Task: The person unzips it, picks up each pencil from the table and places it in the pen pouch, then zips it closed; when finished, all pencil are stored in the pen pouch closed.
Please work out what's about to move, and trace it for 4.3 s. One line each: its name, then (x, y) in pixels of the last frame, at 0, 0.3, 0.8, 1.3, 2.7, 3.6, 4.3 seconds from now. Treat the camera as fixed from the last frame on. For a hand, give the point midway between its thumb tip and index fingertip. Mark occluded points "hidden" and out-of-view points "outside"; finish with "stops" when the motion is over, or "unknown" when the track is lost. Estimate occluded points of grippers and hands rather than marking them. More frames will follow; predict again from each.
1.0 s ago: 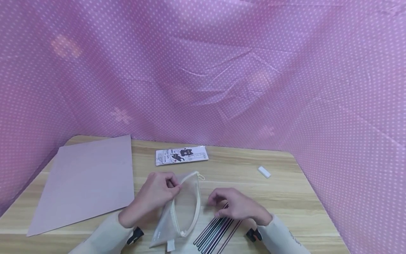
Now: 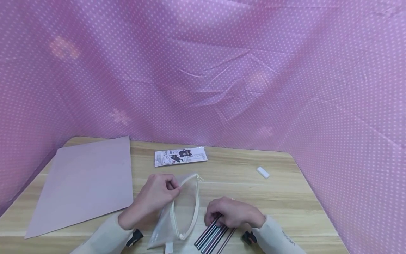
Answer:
red striped pencil: (213, 229) (212, 228) (212, 219) (215, 201) (189, 215) hidden hidden
right hand: (210, 222) (210, 222) (208, 218) (209, 196) (183, 197) (183, 195) (208, 180)

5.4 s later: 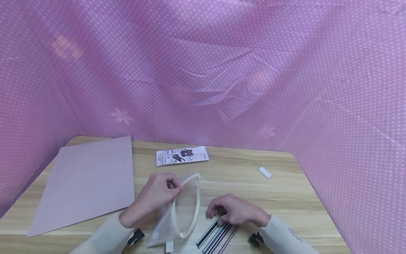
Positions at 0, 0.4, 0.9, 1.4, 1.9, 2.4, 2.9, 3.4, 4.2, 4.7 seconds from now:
black striped pencil: (214, 224) (214, 226) (214, 229) (220, 206) (213, 207) (203, 214) (190, 212) (182, 211) hidden hidden
right hand: (210, 220) (212, 222) (213, 223) (214, 203) (204, 199) (194, 202) (184, 195) (178, 196) (179, 194) (198, 180)

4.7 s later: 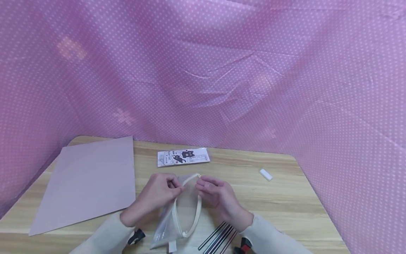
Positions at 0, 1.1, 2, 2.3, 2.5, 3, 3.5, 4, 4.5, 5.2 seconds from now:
black striped pencil: (218, 229) (218, 229) (221, 233) (219, 221) (221, 207) (212, 212) (200, 208) (191, 210) (186, 212) hidden
right hand: (199, 181) (215, 221) (219, 230) (214, 221) (212, 206) (200, 206) (192, 195) (185, 192) (181, 199) (177, 202)

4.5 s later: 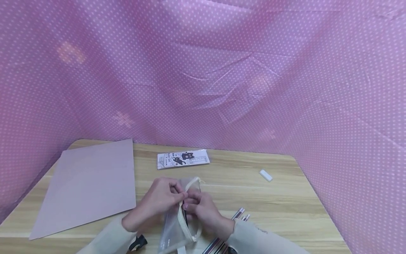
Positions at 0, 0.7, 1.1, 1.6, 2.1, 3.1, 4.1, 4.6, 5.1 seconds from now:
teal striped pencil: (216, 239) (216, 239) (216, 239) (216, 239) (216, 239) (220, 231) (219, 211) (214, 207) (202, 209)
right hand: (180, 200) (177, 204) (180, 196) (198, 187) (219, 185) (218, 231) (215, 214) (205, 205) (193, 202)

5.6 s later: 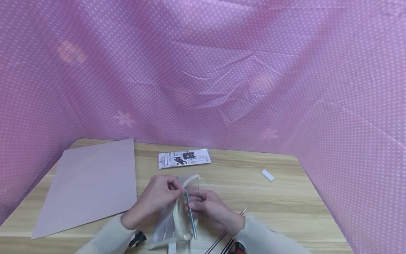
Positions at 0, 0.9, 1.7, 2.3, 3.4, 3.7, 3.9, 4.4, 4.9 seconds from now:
pink striped pencil: (224, 234) (224, 234) (224, 234) (224, 234) (224, 235) (225, 236) (225, 236) (222, 227) (214, 196)
right hand: (183, 199) (178, 199) (179, 198) (203, 185) (222, 237) (224, 232) (225, 232) (217, 226) (207, 191)

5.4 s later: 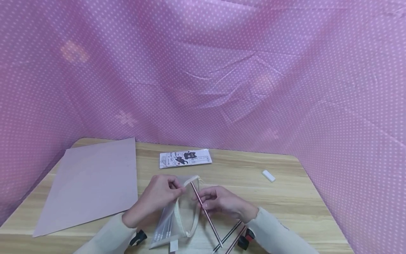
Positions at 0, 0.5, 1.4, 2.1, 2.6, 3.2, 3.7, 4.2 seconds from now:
pink striped pencil: (207, 214) (199, 211) hidden hidden hidden hidden hidden hidden
right hand: (195, 203) (191, 195) (178, 196) (181, 194) (201, 184) (219, 201) (226, 233) (229, 233)

